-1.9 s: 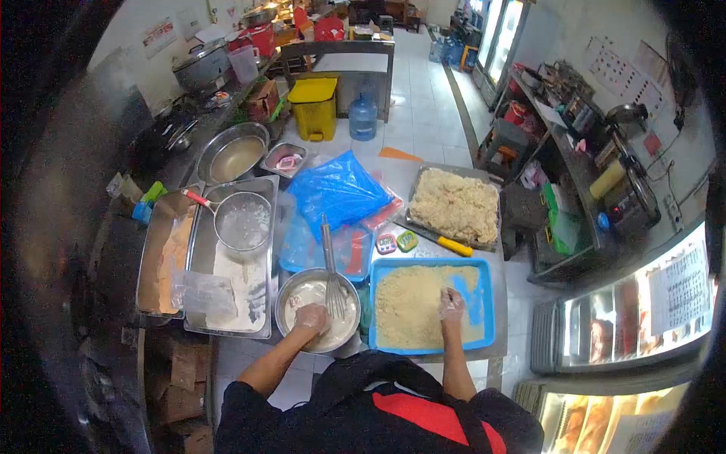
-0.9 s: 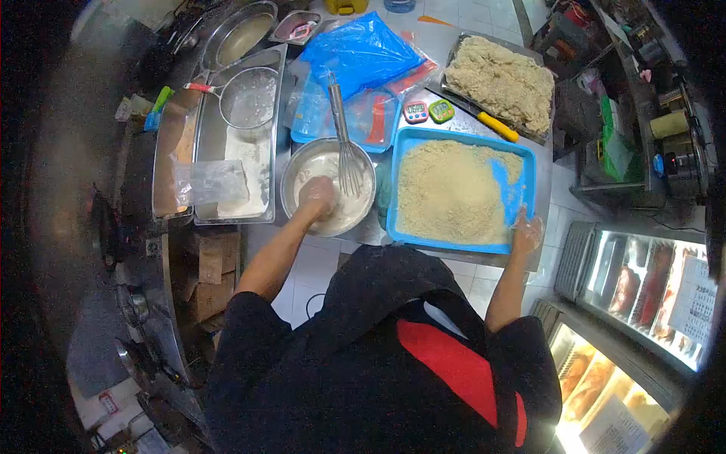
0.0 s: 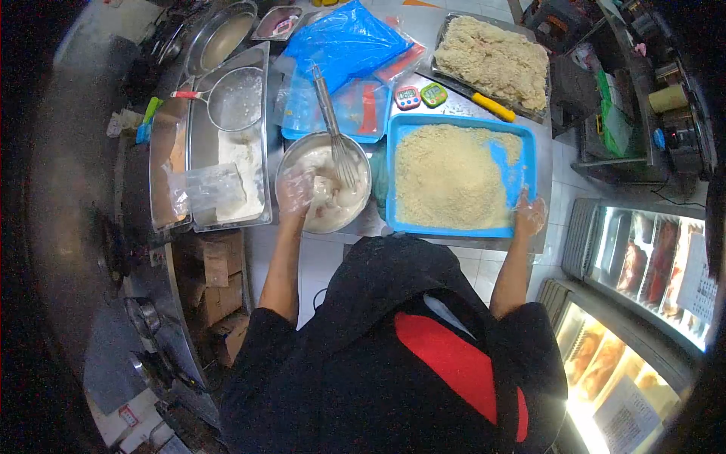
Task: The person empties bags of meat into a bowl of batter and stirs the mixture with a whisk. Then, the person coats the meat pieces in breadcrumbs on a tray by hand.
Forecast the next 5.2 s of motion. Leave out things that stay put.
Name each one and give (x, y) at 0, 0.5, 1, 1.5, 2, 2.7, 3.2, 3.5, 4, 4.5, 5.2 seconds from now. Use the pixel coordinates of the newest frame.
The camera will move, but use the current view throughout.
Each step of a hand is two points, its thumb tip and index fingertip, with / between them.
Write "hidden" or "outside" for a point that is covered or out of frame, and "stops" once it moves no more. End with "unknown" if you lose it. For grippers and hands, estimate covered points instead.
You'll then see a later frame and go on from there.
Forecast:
battered piece of meat: (323, 185) (336, 176) (331, 182) (325, 189) (335, 182) (326, 195) (321, 199) (343, 171) (436, 158) (452, 180) (452, 180)
left hand: (309, 175)/(307, 171) (338, 176)/(323, 173) (344, 182)/(332, 181) (315, 171)/(307, 170) (313, 185)/(303, 181) (309, 185)/(309, 186) (318, 171)/(303, 178) (338, 160)/(329, 163) (429, 151)/(432, 150) (329, 196)/(331, 190) (322, 196)/(312, 192)
right hand: (525, 190)/(537, 200) (526, 189)/(534, 204) (527, 191)/(538, 198) (527, 191)/(537, 198) (526, 193)/(535, 200) (527, 194)/(535, 201) (535, 203)/(545, 204) (529, 211)/(534, 211) (530, 200)/(541, 194) (479, 194)/(490, 172) (465, 192)/(478, 160)

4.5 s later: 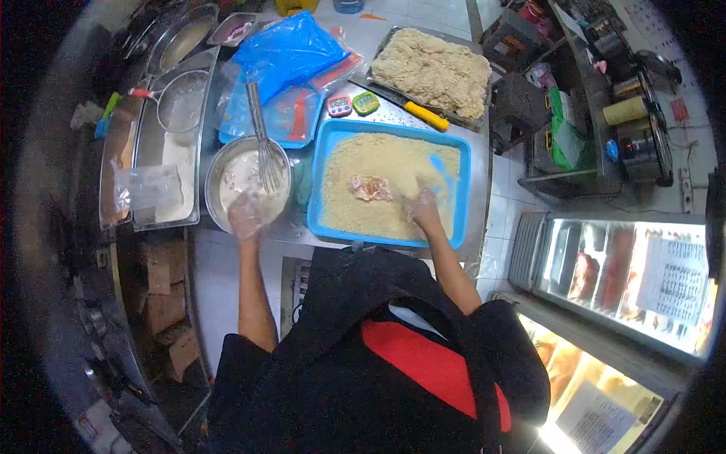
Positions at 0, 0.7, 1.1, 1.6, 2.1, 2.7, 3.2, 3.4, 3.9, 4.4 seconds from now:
battered piece of meat: (371, 188) (371, 188) (395, 179) (383, 179) (382, 197) (409, 133) hidden hidden hidden hidden
left hand: (251, 198)/(254, 192) (246, 199)/(238, 195) (246, 197)/(240, 193) (248, 197)/(240, 195) (249, 201)/(240, 196) (248, 201)/(242, 197) (248, 196)/(244, 194) (246, 199)/(240, 188) (249, 208)/(246, 205) (227, 201)/(228, 193)
right hand: (404, 201)/(417, 179) (384, 196)/(399, 164) (400, 196)/(408, 181) (373, 183)/(384, 166) (381, 173)/(385, 164) (419, 126)/(415, 115) (392, 98)/(398, 87) (404, 146)/(410, 134) (452, 196)/(463, 193) (441, 200)/(454, 202)

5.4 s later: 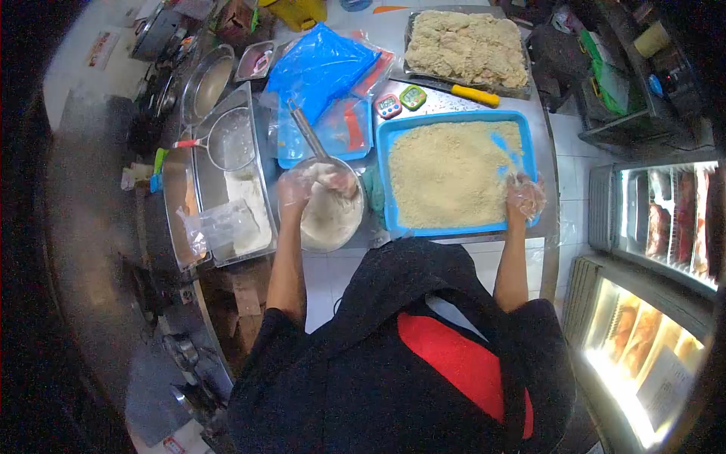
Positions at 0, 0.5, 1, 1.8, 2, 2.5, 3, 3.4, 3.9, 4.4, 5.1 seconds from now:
battered piece of meat: (334, 179) (321, 175) (324, 149) (433, 178) (433, 178) (452, 172) (439, 174) (458, 176) (443, 169) (427, 185) (445, 177)
left hand: (313, 174)/(307, 176) (293, 182)/(291, 181) (327, 152)/(324, 147) (320, 222)/(315, 217) stops
right hand: (512, 178)/(523, 177) (535, 180)/(542, 175) (530, 192)/(537, 186) (436, 165)/(451, 149) (435, 170)/(447, 147) (468, 192)/(482, 173) (447, 169)/(466, 143) (452, 170)/(460, 157) (440, 177)/(451, 153) (430, 182)/(438, 165) (461, 183)/(471, 166)

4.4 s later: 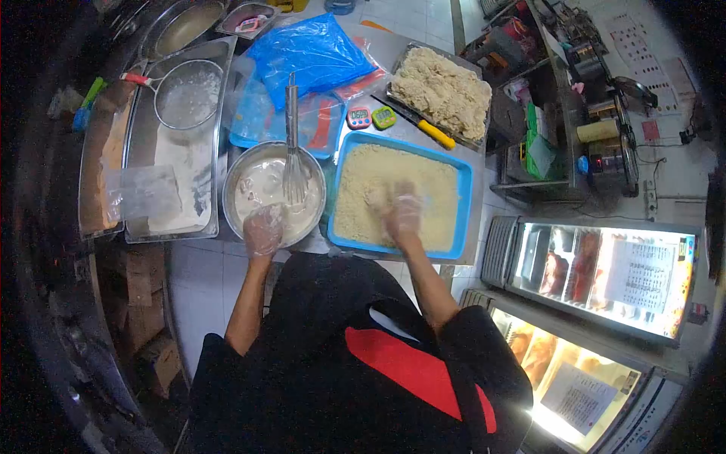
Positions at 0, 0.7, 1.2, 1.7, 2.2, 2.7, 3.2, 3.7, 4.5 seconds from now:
battered piece of meat: (383, 202) (393, 199) (403, 189) (399, 199) (448, 93) (467, 77) (467, 95) hidden hidden
left hand: (279, 216)/(269, 208) (280, 216)/(271, 207) (279, 221)/(270, 212) (274, 215)/(265, 211) (275, 213)/(265, 209) (272, 215)/(263, 210) (262, 219)/(253, 217) (267, 203)/(253, 187) (270, 190)/(260, 179)
right hand: (387, 201)/(399, 187) (407, 207)/(419, 194) (401, 192)/(404, 182) (393, 195)/(401, 186) (456, 86)/(453, 82) (477, 70)/(475, 71) (475, 129)/(479, 115) (448, 166)/(452, 158) (451, 237)/(459, 239)

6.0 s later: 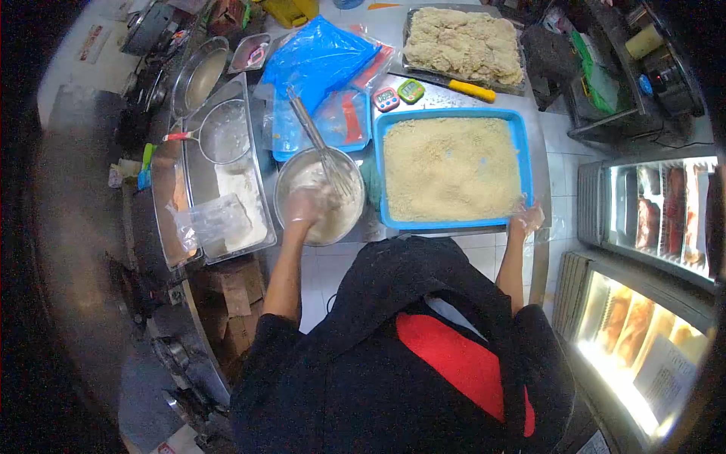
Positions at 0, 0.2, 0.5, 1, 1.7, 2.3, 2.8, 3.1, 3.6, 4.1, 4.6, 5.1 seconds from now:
battered piece of meat: (326, 199) (317, 197) (320, 196) (326, 177) (320, 177) (326, 171) (393, 142) (424, 177) (424, 177) (424, 177) (424, 177) (438, 178)
left hand: (323, 196)/(317, 194) (320, 194)/(308, 193) (327, 192)/(314, 194) (329, 175)/(325, 176) (295, 174)/(289, 176) (322, 175)/(319, 173) (383, 159)/(382, 151) (384, 196)/(384, 182) (323, 210)/(318, 204) stops
right hand: (526, 196)/(530, 201) (523, 194)/(530, 204) (524, 196)/(531, 201) (525, 197)/(530, 199) (526, 196)/(534, 197) (525, 194)/(534, 188) (503, 188)/(519, 178) (474, 188)/(495, 168) (439, 179)/(450, 171) (449, 192)/(461, 173) (458, 142)/(471, 131) (441, 172)/(443, 166)

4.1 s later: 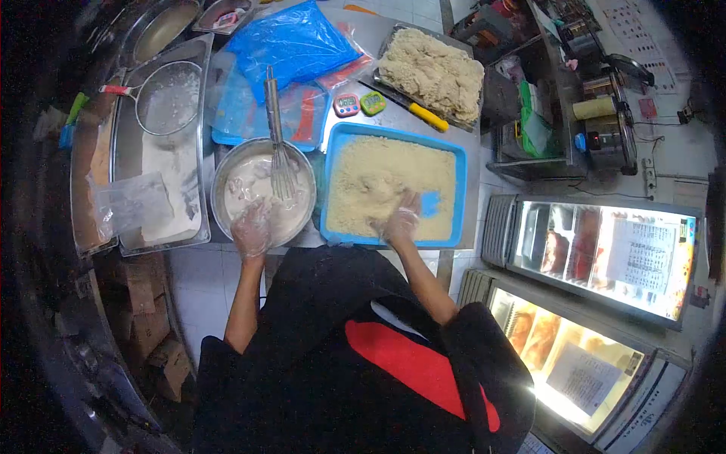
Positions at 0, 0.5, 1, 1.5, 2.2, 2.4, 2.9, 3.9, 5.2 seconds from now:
battered piece of meat: (370, 186) (370, 186) (382, 193) (387, 196) (389, 181) (388, 195) (386, 182) (390, 189) (477, 92)
left hand: (266, 211)/(262, 202) (270, 211)/(262, 202) (265, 213)/(259, 206) (268, 213)/(263, 205) (268, 213)/(262, 209) (269, 212)/(264, 207) (269, 214)/(262, 205) (270, 214)/(264, 206) (256, 215)/(250, 214)
right hand: (392, 208)/(408, 193) (406, 163)/(419, 155) (386, 188)/(388, 183) (401, 204)/(407, 186) (387, 186)/(400, 169) (388, 201)/(404, 175) (379, 184)/(385, 173) (388, 182)/(399, 174) (479, 87)/(473, 84)

